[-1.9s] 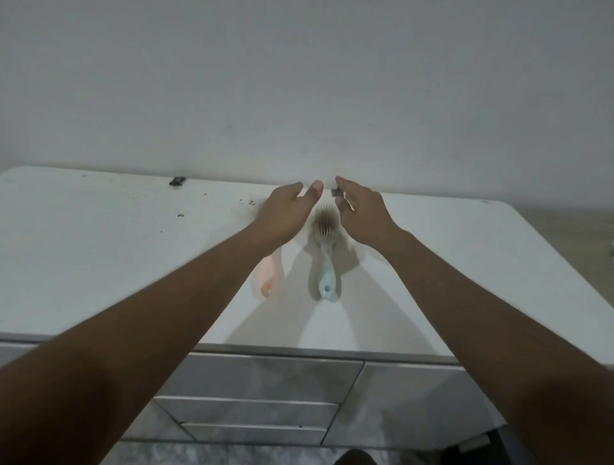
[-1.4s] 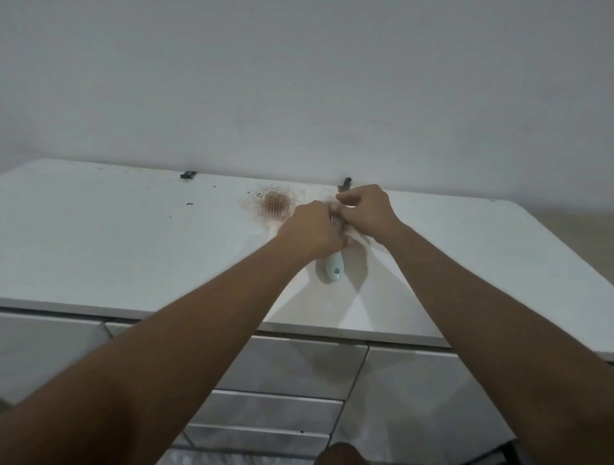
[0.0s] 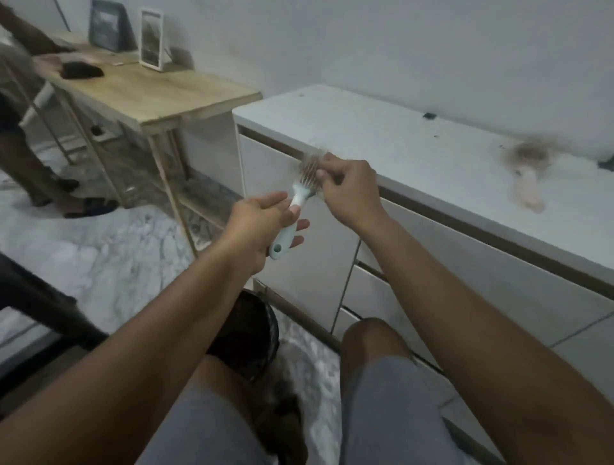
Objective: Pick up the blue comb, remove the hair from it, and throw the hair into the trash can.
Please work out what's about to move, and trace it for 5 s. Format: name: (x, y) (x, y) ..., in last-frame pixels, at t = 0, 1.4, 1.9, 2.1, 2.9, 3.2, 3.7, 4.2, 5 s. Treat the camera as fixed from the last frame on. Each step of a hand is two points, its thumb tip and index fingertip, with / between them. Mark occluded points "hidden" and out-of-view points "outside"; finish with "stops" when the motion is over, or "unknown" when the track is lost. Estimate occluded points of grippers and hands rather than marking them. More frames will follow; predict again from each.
light blue hairbrush: (296, 203) (192, 370) (196, 360) (189, 371) (197, 359) (195, 356) (187, 361) (191, 357) (198, 352)
clump of brown hair: (310, 170) (195, 344) (190, 331) hidden hidden hidden hidden hidden hidden
left hand: (297, 210)/(287, 198) (191, 382)/(192, 370) (191, 366)/(194, 360) (186, 375)/(189, 369) (193, 366)/(198, 355) (191, 365)/(196, 353) (186, 368)/(190, 357) (189, 363)/(193, 351) (200, 364)/(205, 352)
right hand: (321, 175)/(315, 165) (207, 345)/(201, 339) (185, 311)/(181, 308) (190, 285)/(189, 285) (208, 334)/(195, 321) (200, 319)/(195, 318) (210, 284)/(210, 285) (204, 326)/(194, 305) (193, 277)/(192, 274)

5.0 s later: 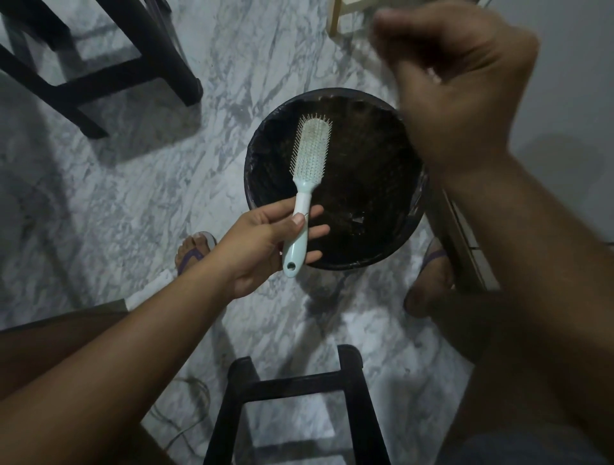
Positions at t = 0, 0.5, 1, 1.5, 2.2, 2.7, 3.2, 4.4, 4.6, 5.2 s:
light blue hairbrush: (304, 192) (304, 182) (315, 188) (298, 184) (303, 177) (300, 184) (292, 195) (302, 190) (304, 199) (303, 190)
left hand: (304, 220)/(316, 202) (301, 212)/(311, 190) (307, 224)/(318, 195) (295, 216)/(305, 193) (297, 212)/(308, 187) (294, 213)/(305, 192) (287, 221)/(295, 202) (295, 220)/(304, 196) (298, 228)/(308, 204) (299, 222)/(308, 197)
right hand: (386, 31)/(385, 18) (369, 225)/(376, 157) (332, 128)/(330, 112) (403, 45)/(404, 36) (319, 176)/(332, 94) (346, 148)/(338, 155) (359, 42)/(348, 50) (305, 154)/(310, 143) (307, 158)/(310, 158) (341, 132)/(333, 125)

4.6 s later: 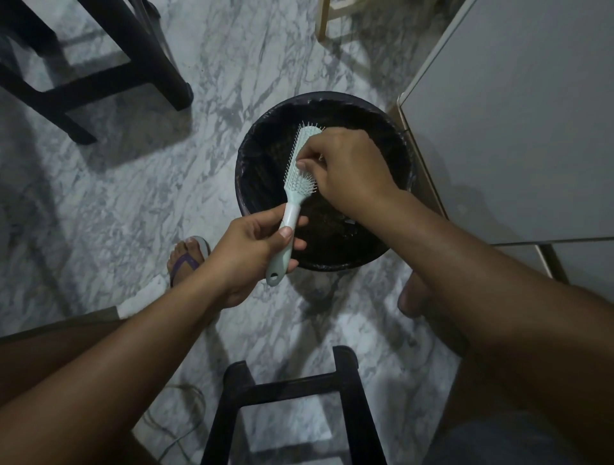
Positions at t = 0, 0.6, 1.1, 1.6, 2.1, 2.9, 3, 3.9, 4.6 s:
light blue hairbrush: (295, 201) (293, 192) (298, 200) (298, 190) (294, 198) (293, 193) (290, 186) (306, 184) (306, 181)
left hand: (289, 230)/(298, 206) (290, 224)/(299, 199) (288, 230)/(296, 202) (292, 223)/(305, 201) (290, 229)/(300, 204) (290, 223)/(304, 204) (288, 218)/(300, 198) (297, 223)/(310, 199) (293, 220)/(304, 192)
right hand: (297, 160)/(299, 160) (329, 135)/(322, 128) (309, 146)/(316, 141) (384, 76)/(380, 92) (303, 159)/(302, 137) (349, 89)/(342, 93) (337, 109)/(327, 107) (335, 104)/(331, 115) (307, 147)/(312, 147)

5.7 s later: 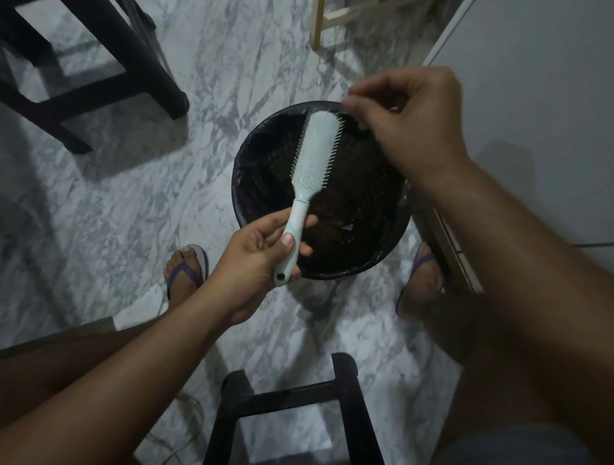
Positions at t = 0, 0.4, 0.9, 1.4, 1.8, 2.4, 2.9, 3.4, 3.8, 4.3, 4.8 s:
light blue hairbrush: (303, 196) (289, 186) (287, 157) (283, 159) (285, 162) (303, 201) (301, 201) (304, 200) (300, 195) (306, 194) (306, 218)
left hand: (291, 238)/(304, 214) (282, 230)/(294, 205) (281, 213)/(293, 183) (277, 213)/(289, 184) (279, 215)/(291, 187) (292, 241)/(305, 218) (293, 241)/(302, 213) (294, 239)/(307, 216) (295, 234)/(304, 209) (296, 239)/(307, 211) (297, 261)/(306, 231)
right hand: (346, 94)/(350, 89) (340, 168)/(336, 126) (331, 195)/(328, 201) (336, 172)/(333, 157) (332, 178)/(327, 155) (321, 138)/(325, 118) (304, 167)/(310, 161) (323, 131)/(323, 139) (296, 175)/(300, 161) (336, 109)/(333, 108) (326, 153)/(323, 150)

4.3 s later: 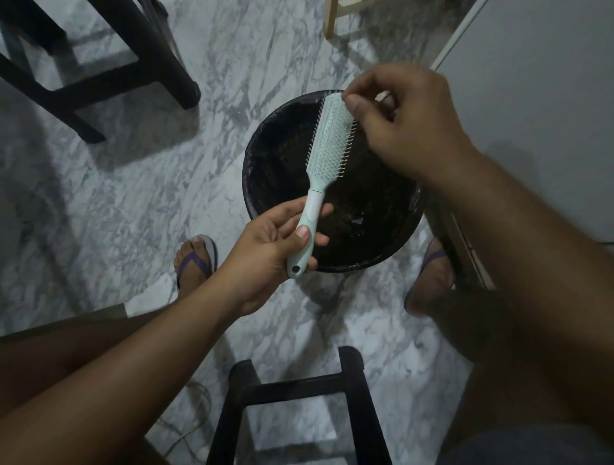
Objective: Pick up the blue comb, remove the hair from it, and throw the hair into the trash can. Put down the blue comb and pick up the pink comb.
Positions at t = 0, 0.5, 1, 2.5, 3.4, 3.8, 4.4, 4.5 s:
light blue hairbrush: (318, 184) (318, 209) (314, 199) hidden hidden hidden hidden hidden
left hand: (307, 230)/(318, 202) (307, 252)/(317, 223) (305, 234)/(316, 212) unknown
right hand: (352, 96)/(348, 96) (339, 143)/(336, 139) (354, 114)/(363, 94) outside unknown

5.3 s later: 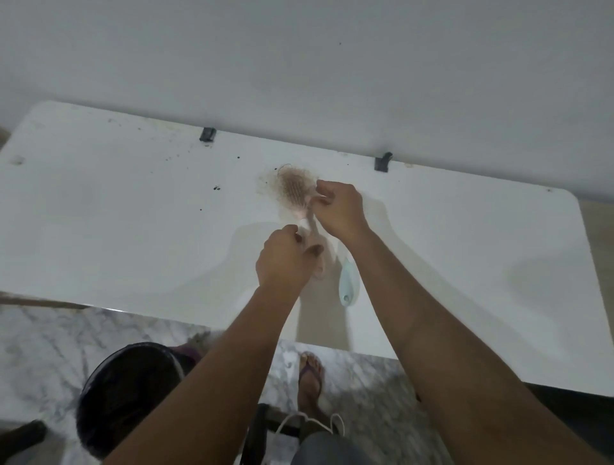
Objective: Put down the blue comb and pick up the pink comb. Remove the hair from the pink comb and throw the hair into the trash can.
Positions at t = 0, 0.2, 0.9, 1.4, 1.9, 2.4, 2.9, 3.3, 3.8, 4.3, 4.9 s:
pink hairbrush: (306, 221) (301, 223) (199, 260) (16, 402) (92, 427) outside (111, 446) (106, 448) (104, 456) (98, 451) (92, 456)
clump of brown hair: (293, 186) (298, 187) (186, 219) outside (66, 412) (72, 458) (89, 438) hidden hidden hidden hidden
left hand: (318, 244)/(303, 239) (307, 253)/(302, 250) (202, 301)/(203, 279) (18, 439)/(21, 413) (103, 447)/(101, 435) outside (117, 455)/(117, 452) (112, 456)/(114, 451) outside/(111, 460) (105, 463)/(104, 455) outside/(99, 460)
right hand: (319, 203)/(324, 210) (306, 204)/(320, 208) (203, 234)/(206, 219) (8, 377)/(11, 358) (80, 417)/(75, 407) outside/(60, 438) (95, 435)/(90, 435) (38, 428)/(50, 423) (142, 414)/(119, 385) (91, 429)/(88, 428) (140, 414)/(136, 393)

